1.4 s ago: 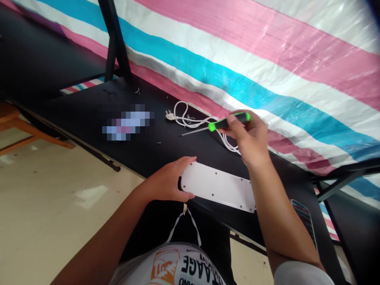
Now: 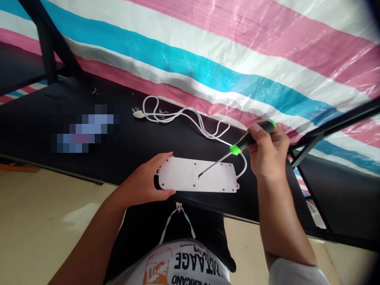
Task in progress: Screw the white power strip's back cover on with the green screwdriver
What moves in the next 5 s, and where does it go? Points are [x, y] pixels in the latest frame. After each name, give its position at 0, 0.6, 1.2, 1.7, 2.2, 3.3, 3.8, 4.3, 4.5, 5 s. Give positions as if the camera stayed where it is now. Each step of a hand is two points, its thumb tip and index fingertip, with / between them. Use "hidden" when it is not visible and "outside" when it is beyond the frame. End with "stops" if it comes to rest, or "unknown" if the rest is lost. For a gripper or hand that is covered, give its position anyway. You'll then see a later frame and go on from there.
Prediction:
green and black screwdriver: [236, 149] [268, 166] [260, 166] [259, 166] [262, 171] [180, 111] [175, 112] [183, 112] [223, 126] [283, 189]
right hand: [251, 125]/[251, 130] [279, 146]/[278, 147] [272, 149]/[270, 152] [273, 150]/[271, 152] [275, 156]/[273, 156] [184, 107]/[188, 104] [178, 109]/[183, 106] [190, 108]/[194, 106] [240, 123]/[243, 119] [307, 192]/[310, 184]

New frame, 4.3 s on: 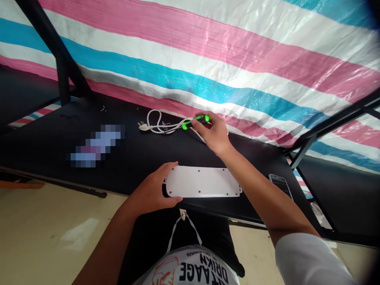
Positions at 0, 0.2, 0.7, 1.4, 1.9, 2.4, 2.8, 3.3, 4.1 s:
green and black screwdriver: [186, 124] [222, 136] [283, 190] [280, 198] [280, 201] [281, 207] [345, 240] [334, 239] [272, 138]
white power strip: [202, 181] [201, 181] [198, 181] [198, 180] [197, 180] [197, 180] [196, 181] [198, 180] [195, 166]
left hand: [178, 195]/[179, 163] [179, 194]/[178, 163] [178, 189]/[178, 163] [180, 189]/[178, 163] [180, 189]/[178, 162] [180, 188]/[178, 163] [179, 188]/[177, 163] [181, 187]/[184, 166] [182, 169]/[189, 146]
right hand: [192, 121]/[195, 118] [237, 132]/[239, 128] [305, 192]/[307, 184] [301, 201]/[302, 193] [301, 201]/[301, 196] [302, 205]/[300, 200] [358, 218]/[347, 214] [354, 224]/[343, 220] [298, 118]/[273, 123]

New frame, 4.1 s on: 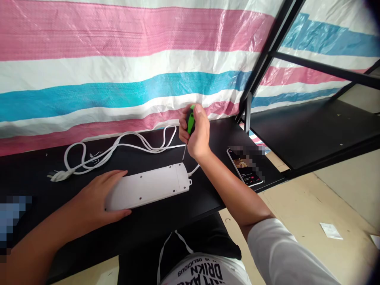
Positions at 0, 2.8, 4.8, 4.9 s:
green and black screwdriver: [190, 129] [176, 128] hidden [177, 133]
right hand: [196, 98]/[184, 111] [155, 128]/[172, 121] unknown

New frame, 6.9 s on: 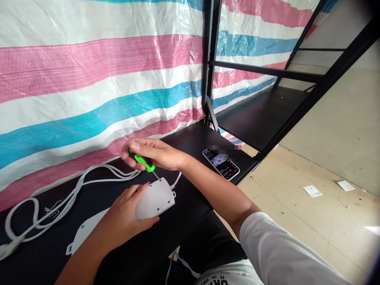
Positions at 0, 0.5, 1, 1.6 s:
left hand: [155, 213]/[150, 184] [155, 212]/[149, 184] [153, 211]/[148, 182] [130, 225]/[129, 192]
right hand: [124, 146]/[124, 159] [127, 159]/[122, 154] [119, 160]/[119, 154] [133, 133]/[127, 138]

